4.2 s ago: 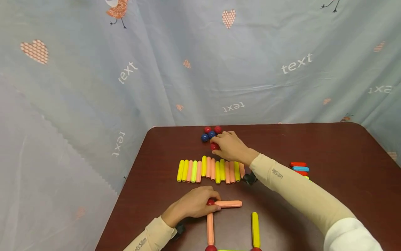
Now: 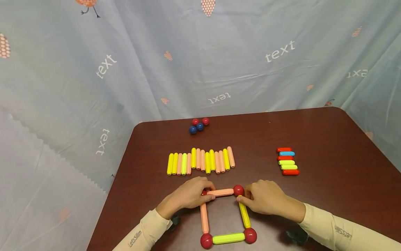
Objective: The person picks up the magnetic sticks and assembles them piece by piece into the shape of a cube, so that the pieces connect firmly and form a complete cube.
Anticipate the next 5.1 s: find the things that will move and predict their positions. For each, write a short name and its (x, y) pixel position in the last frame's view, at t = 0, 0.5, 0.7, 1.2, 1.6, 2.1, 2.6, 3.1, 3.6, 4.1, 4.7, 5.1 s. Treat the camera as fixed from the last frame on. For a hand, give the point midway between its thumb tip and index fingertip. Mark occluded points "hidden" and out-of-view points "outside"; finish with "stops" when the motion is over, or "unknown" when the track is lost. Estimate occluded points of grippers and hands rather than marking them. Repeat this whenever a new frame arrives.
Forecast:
magnetic stick and ball frame: (226, 215) (223, 213) (223, 213) (223, 210) (224, 208) (224, 207) stops
long pink magnetic stick: (231, 157) (231, 157) (231, 157) (231, 157) (231, 157) (231, 157) (231, 156) (233, 154) (229, 163) (217, 195) stops
left hand: (206, 195) (205, 193) (205, 193) (204, 189) (198, 187) (199, 184) (198, 186) (198, 186) (198, 186) (198, 185) (201, 185) (203, 187)
right hand: (235, 200) (234, 190) (229, 185) (225, 185) (227, 184) (227, 180) (226, 157) (228, 157) (224, 168) (213, 200) stops

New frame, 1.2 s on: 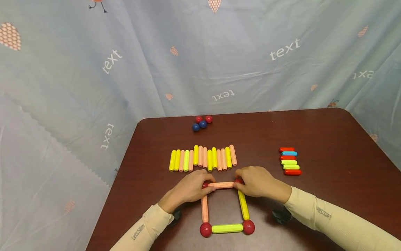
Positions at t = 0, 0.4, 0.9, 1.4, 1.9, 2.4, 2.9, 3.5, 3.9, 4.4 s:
long pink magnetic stick: (233, 155) (233, 155) (233, 155) (233, 154) (236, 152) (231, 161) (218, 192) stops
right hand: (227, 183) (228, 182) (228, 177) (229, 155) (230, 155) (226, 166) (214, 197) stops

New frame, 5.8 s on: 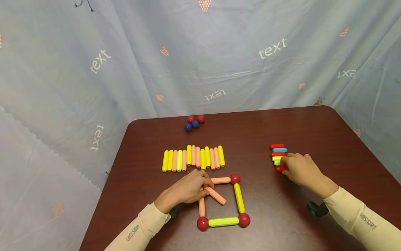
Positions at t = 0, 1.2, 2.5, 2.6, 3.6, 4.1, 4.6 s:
short red magnetic stick: (283, 169) (230, 206) (232, 193) (231, 193) (231, 205) stops
right hand: (272, 170) (221, 204) (223, 194) (226, 194) (226, 206) stops

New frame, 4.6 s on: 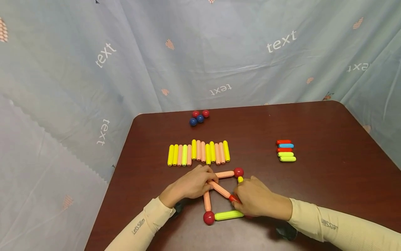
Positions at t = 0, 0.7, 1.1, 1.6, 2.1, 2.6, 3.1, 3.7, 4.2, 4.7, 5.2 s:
long yellow magnetic stick: (170, 155) (170, 155) (170, 155) (171, 154) (168, 157) (197, 156) (205, 163) stops
left hand: (207, 185) (210, 181) (192, 159) (161, 148) (161, 149) (189, 152) (198, 163) (200, 163) (200, 166) (200, 168) (200, 169)
right hand: (228, 201) (230, 201) (229, 200) (233, 174) (234, 170) (232, 170) (233, 170) (233, 170) (233, 170) (222, 150) (200, 118)

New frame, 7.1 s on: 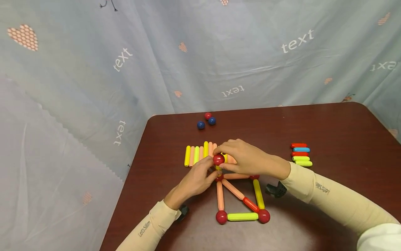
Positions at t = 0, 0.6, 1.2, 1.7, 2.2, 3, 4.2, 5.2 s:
long yellow magnetic stick: (238, 154) (238, 154) (238, 154) (238, 154) (238, 154) (238, 154) (253, 151) (257, 166)
left hand: (213, 169) (213, 166) (205, 159) (206, 159) (209, 161) stops
right hand: (209, 161) (205, 161) (207, 161) (208, 161) (218, 146) (212, 144) (239, 145) (247, 163)

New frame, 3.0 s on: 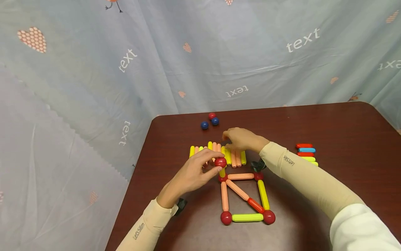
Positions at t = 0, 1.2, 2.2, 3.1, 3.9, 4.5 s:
long yellow magnetic stick: (243, 156) (258, 151) (262, 166) (262, 166) (262, 165) (256, 167)
right hand: (216, 144) (243, 145) (252, 163) (251, 162) (252, 165) (246, 167)

